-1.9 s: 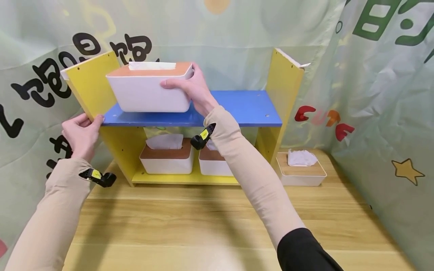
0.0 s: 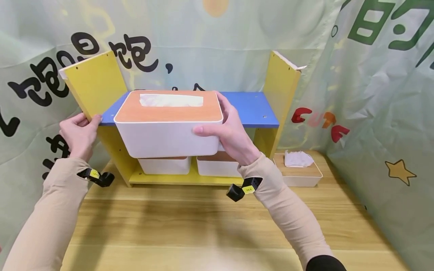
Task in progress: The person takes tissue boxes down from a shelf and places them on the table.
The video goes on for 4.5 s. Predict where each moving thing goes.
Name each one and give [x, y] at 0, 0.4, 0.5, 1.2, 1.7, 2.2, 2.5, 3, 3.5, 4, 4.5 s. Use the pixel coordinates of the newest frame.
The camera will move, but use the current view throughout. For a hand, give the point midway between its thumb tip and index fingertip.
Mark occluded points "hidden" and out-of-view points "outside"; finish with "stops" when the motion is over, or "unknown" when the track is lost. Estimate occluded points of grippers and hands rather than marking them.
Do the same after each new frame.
white tissue box with wooden lid: [170, 123] [175, 136] [178, 140] [199, 165] [213, 180] [226, 191] [235, 195] [250, 199] [269, 200] [286, 203] [296, 206]
right hand: [203, 109] [209, 122] [212, 126] [227, 153] [239, 172] [251, 184] [259, 188] [274, 192] [293, 196] [310, 199] [321, 201]

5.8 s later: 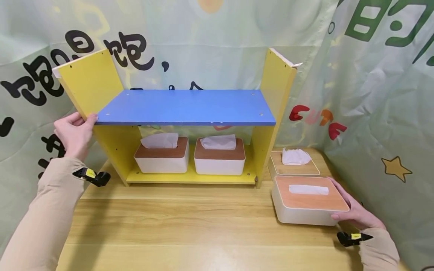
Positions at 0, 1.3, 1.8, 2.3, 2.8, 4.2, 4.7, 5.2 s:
right hand: [335, 196] [332, 180] [333, 181] [336, 182] stops

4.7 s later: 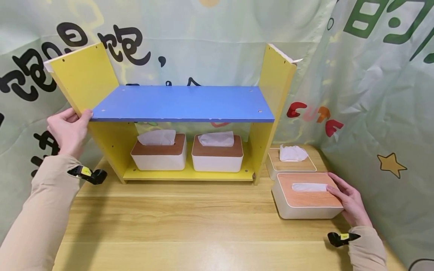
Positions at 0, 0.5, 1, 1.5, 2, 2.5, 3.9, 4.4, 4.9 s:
right hand: [333, 179] [334, 179] [340, 180] [344, 175] [341, 170] [327, 166] [262, 165] [250, 164] [244, 158]

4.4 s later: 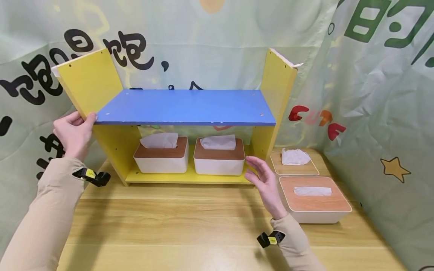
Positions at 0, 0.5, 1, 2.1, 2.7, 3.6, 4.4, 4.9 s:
right hand: [252, 167] [246, 161] [241, 155] [240, 151] stops

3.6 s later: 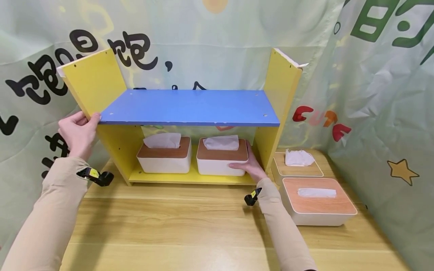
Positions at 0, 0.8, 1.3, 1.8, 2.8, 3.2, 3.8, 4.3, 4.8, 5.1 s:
white tissue box with wooden lid: [222, 157] [222, 157] [221, 158] [220, 158] [219, 160] [220, 162] [221, 169] [223, 176] [227, 183] [229, 189]
right hand: [243, 151] [243, 152] [242, 153] [241, 154] [239, 155] [242, 157] [244, 165] [247, 172] [250, 180] [252, 185]

